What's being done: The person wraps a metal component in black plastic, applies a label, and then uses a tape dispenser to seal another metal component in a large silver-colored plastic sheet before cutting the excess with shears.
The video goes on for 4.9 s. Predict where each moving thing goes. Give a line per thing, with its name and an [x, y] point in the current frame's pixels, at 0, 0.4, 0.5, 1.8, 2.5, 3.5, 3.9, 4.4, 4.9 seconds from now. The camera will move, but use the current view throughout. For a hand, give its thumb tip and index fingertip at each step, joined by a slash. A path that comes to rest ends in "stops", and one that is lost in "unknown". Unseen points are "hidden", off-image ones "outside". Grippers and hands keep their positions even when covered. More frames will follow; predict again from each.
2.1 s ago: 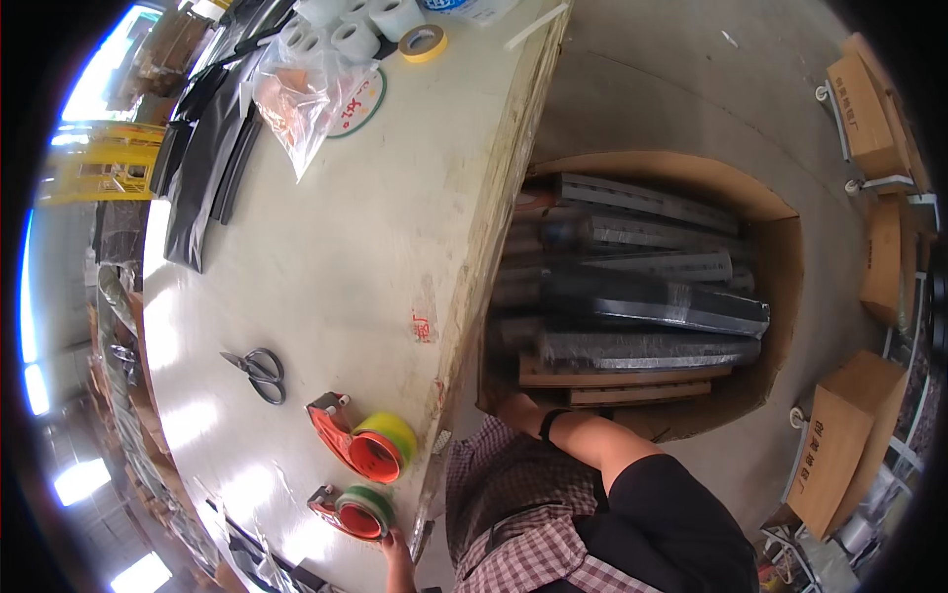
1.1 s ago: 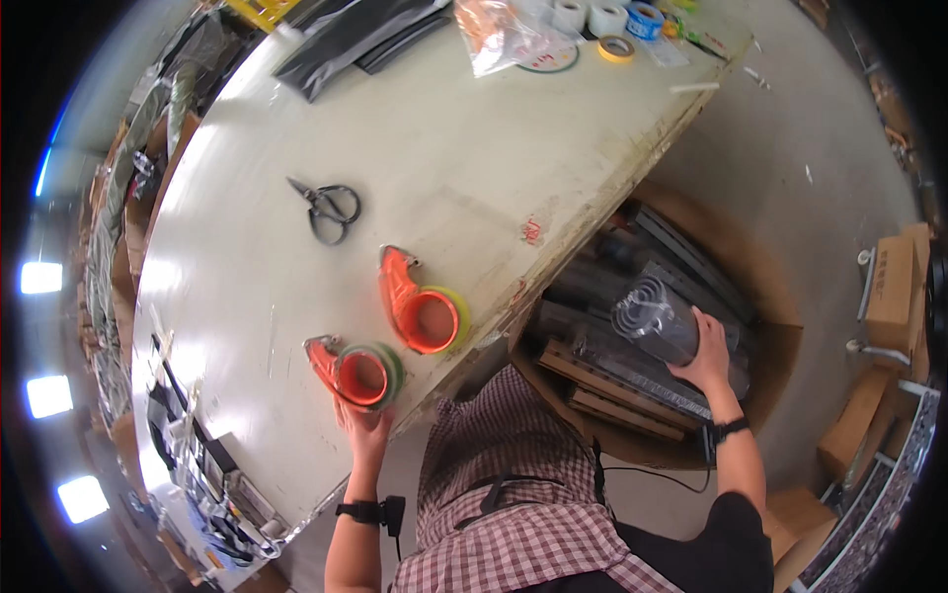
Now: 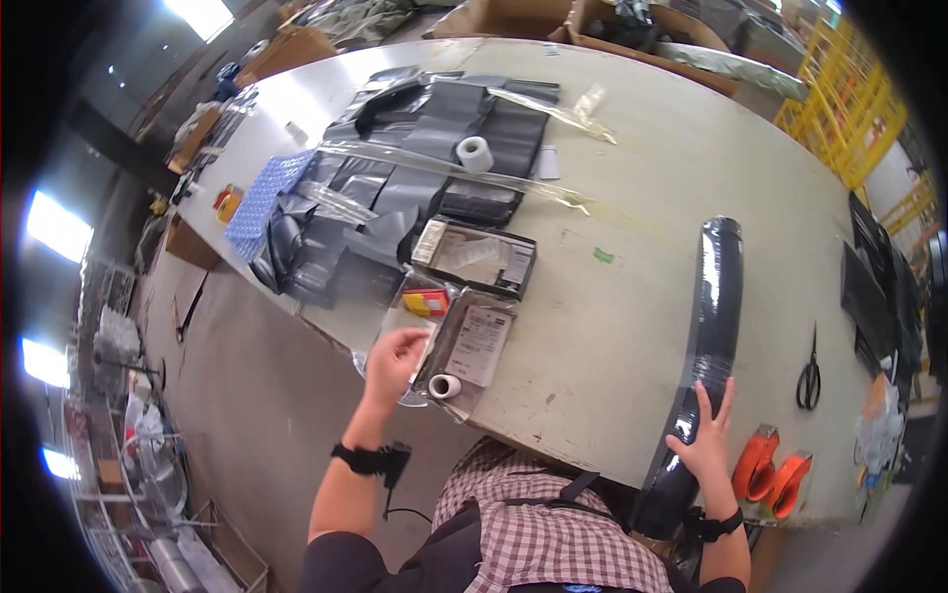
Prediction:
black roll wrapped in clear film: [708, 371] [733, 378] [736, 375] [657, 355] [742, 379] [675, 517] [703, 398] [660, 379] [660, 379]
long dark gray plastic mailer bag: [338, 252] [328, 249] [329, 247] [244, 288] [675, 315] [787, 324] [792, 254] [770, 243] [756, 238]
left hand: [421, 339]/[426, 331] [312, 275]/[315, 263] [313, 276]/[316, 260] [155, 483]/[167, 478] [608, 429]/[642, 406] [678, 353]/[686, 345] [660, 260]/[660, 264] [630, 244]/[634, 248] [636, 232]/[635, 229]
right hand: [676, 435]/[701, 377] [691, 498]/[736, 468] [689, 496]/[736, 469] [311, 226]/[323, 197] [712, 401]/[735, 377] [678, 557]/[662, 533] [707, 401]/[685, 399] [708, 279]/[709, 275] [699, 292]/[699, 296]

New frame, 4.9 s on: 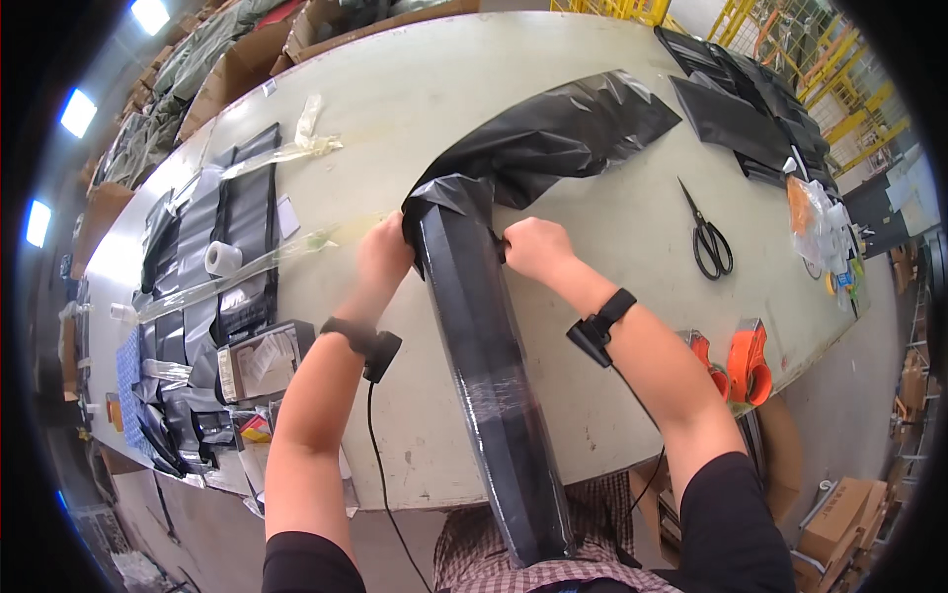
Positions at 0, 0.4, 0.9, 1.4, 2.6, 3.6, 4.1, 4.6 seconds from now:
long dark gray plastic mailer bag: [533, 141] [526, 139] [456, 206] [493, 307] [486, 253] [486, 253] [486, 284] [500, 271]
small white paper slip: hidden hidden hidden hidden hidden [282, 336] [440, 435] hidden
left hand: [402, 225]/[401, 222] [406, 233]/[404, 230] [425, 351]/[419, 350] [477, 472]/[476, 464] [276, 358]/[272, 352] [276, 351]/[269, 342] [405, 441]/[400, 442] [474, 417]/[472, 410]
right hand: [509, 240]/[514, 243] [510, 257]/[519, 259] [530, 332]/[534, 331] [581, 452]/[576, 447] [522, 455]/[500, 435] [517, 457]/[494, 438] [524, 480]/[503, 472] [510, 371]/[505, 361]

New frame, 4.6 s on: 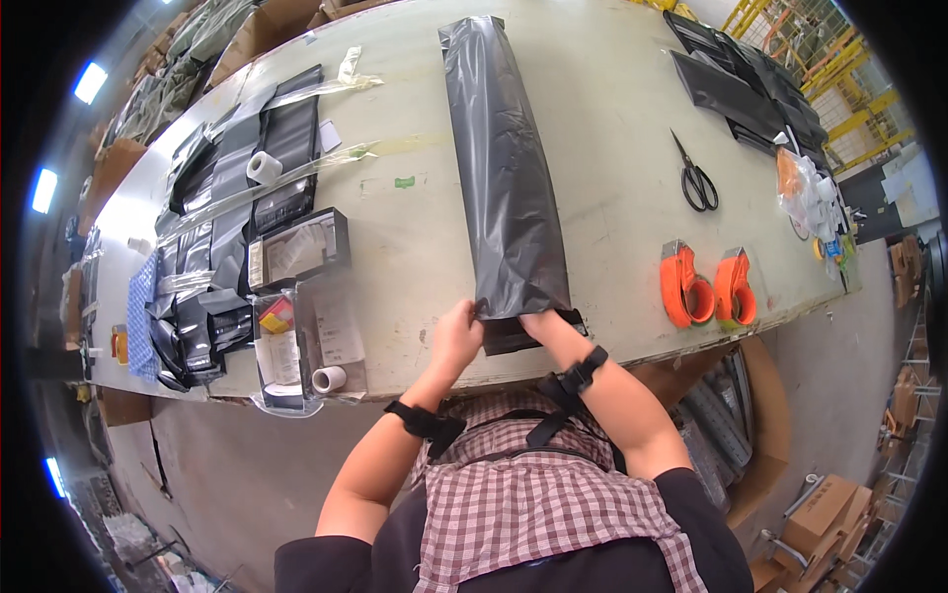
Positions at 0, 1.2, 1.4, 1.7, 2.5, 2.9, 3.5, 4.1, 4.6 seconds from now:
long dark gray plastic mailer bag: [508, 170] [482, 162] [485, 162] [491, 177] stops
small white printed slip: hidden hidden hidden hidden [305, 356] [294, 357] [288, 356] [286, 356] [354, 361]
left hand: [478, 315]/[476, 309] [497, 312]/[492, 304] [475, 316]/[467, 311] [309, 349]/[304, 348] [299, 353]/[287, 355] [286, 349]/[282, 354] [288, 352]/[279, 353] [288, 356]/[280, 365] [348, 349]/[355, 348]
right hand: [512, 271]/[507, 265] [506, 260]/[504, 242] [500, 251]/[496, 233] [478, 370]/[469, 369] [427, 382]/[428, 384] [502, 371]/[501, 374] [523, 382]/[522, 386] [515, 383]/[513, 387] [429, 387]/[426, 382]

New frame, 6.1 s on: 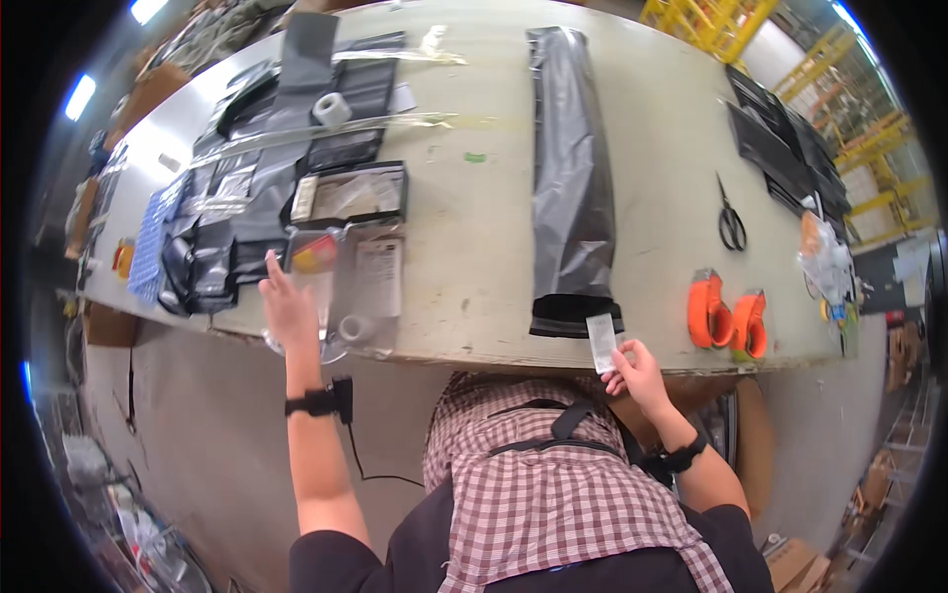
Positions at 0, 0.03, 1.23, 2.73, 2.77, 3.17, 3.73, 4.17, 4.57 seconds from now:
long dark gray plastic mailer bag: [572, 175] [572, 175] [572, 175] [609, 194] [608, 195] [617, 181] [598, 208] stops
white shipping label: [378, 277] [378, 277] [378, 277] [378, 277] [378, 277] [378, 277] [378, 277] [378, 277] [389, 259]
left hand: [320, 284]/[303, 267] [328, 274]/[307, 253] [441, 438]/[441, 431] [517, 262]/[527, 274] [508, 249]/[519, 261] [534, 269]/[548, 282] [541, 310]/[536, 315] [398, 269]/[387, 272] [395, 267]/[385, 273]
right hand: [611, 348]/[612, 349] [612, 344]/[612, 345] [638, 317]/[626, 315] [650, 280]/[638, 290] [650, 280]/[640, 292] [637, 280]/[631, 301] [606, 322]/[610, 312] [629, 298]/[634, 296] [625, 294]/[627, 295]

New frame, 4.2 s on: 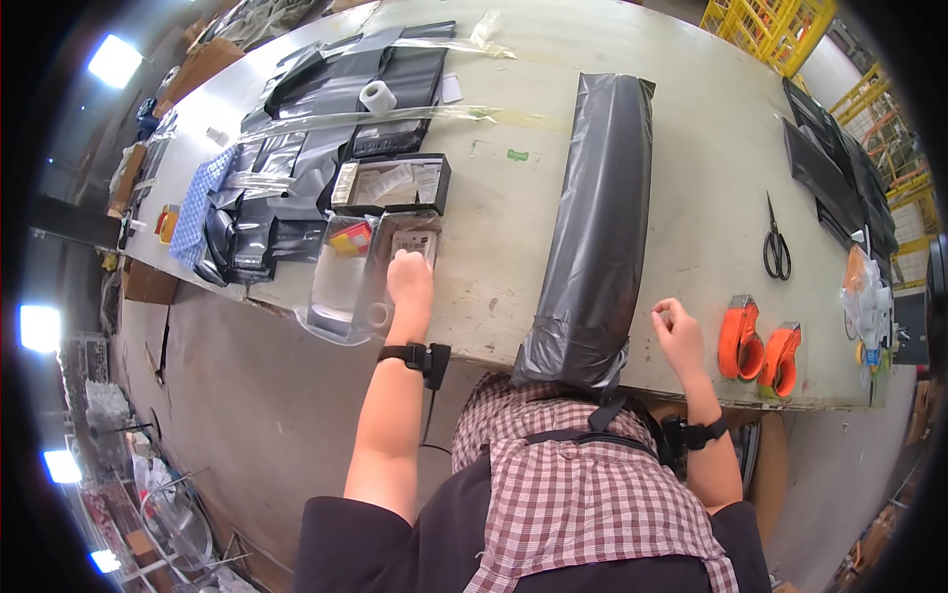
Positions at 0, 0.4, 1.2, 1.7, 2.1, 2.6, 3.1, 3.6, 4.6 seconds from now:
long dark gray plastic mailer bag: [601, 230] [601, 230] [601, 230] [601, 230] [601, 230] [601, 230] [601, 230] [631, 241] [588, 310]
orange dispenser with green tape: [739, 339] [739, 339] [739, 339] [739, 339] [739, 339] [739, 339] [739, 339] [739, 339] [578, 483]
white shipping label: [415, 249] [416, 251] [616, 274] [605, 287] [591, 304] [596, 321] [622, 212] [628, 217] [595, 297]
white label backing paper: hidden hidden hidden hidden hidden [558, 338] [400, 486] hidden hidden
left hand: [427, 260]/[416, 262] [424, 258]/[414, 262] [559, 339]/[562, 332] [553, 334]/[553, 332] [558, 351]/[558, 346] [535, 339]/[533, 339] [359, 494]/[349, 490] [561, 352]/[544, 302] [534, 437]/[541, 428]
right hand: [655, 312]/[660, 311] [650, 308]/[653, 309] [619, 249]/[609, 246] [609, 257]/[599, 254] [586, 257]/[583, 253] [624, 309]/[616, 316] [635, 258]/[624, 233] [603, 290]/[637, 250] [598, 500]/[604, 482]

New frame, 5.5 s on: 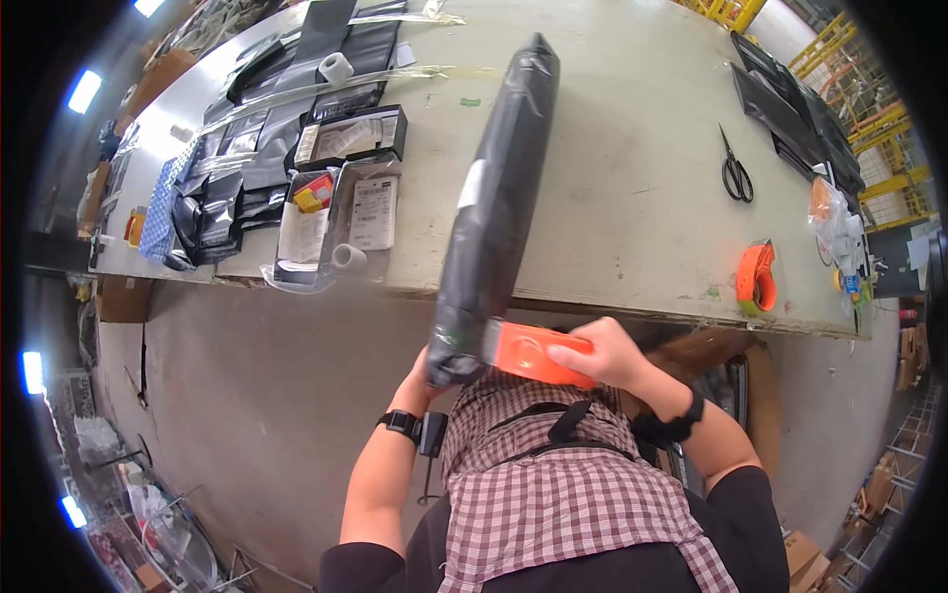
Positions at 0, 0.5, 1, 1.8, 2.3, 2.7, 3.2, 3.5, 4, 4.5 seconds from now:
long dark gray plastic mailer bag: [496, 208] [470, 197] [481, 203] [568, 205] [628, 190] hidden hidden hidden hidden hidden
orange dispenser with green tape: [536, 353] [564, 357] [616, 341] [693, 252] stops
left hand: [439, 326]/[463, 328] [390, 324]/[419, 313] [405, 324]/[440, 319] [537, 378]/[558, 366] [574, 133]/[634, 162] [520, 154]/[550, 172] [449, 340]/[463, 340] [453, 351]/[466, 349] [550, 374]/[553, 370] [666, 444]/[663, 434]
right hand: [551, 353]/[566, 352] [591, 366]/[588, 366] [626, 333]/[632, 340] [631, 337]/[591, 332] [722, 358]/[684, 338] [726, 17]/outside [703, 275]/[715, 254] [725, 279]/[735, 258] [673, 463]/[678, 454] [667, 494]/[665, 491]

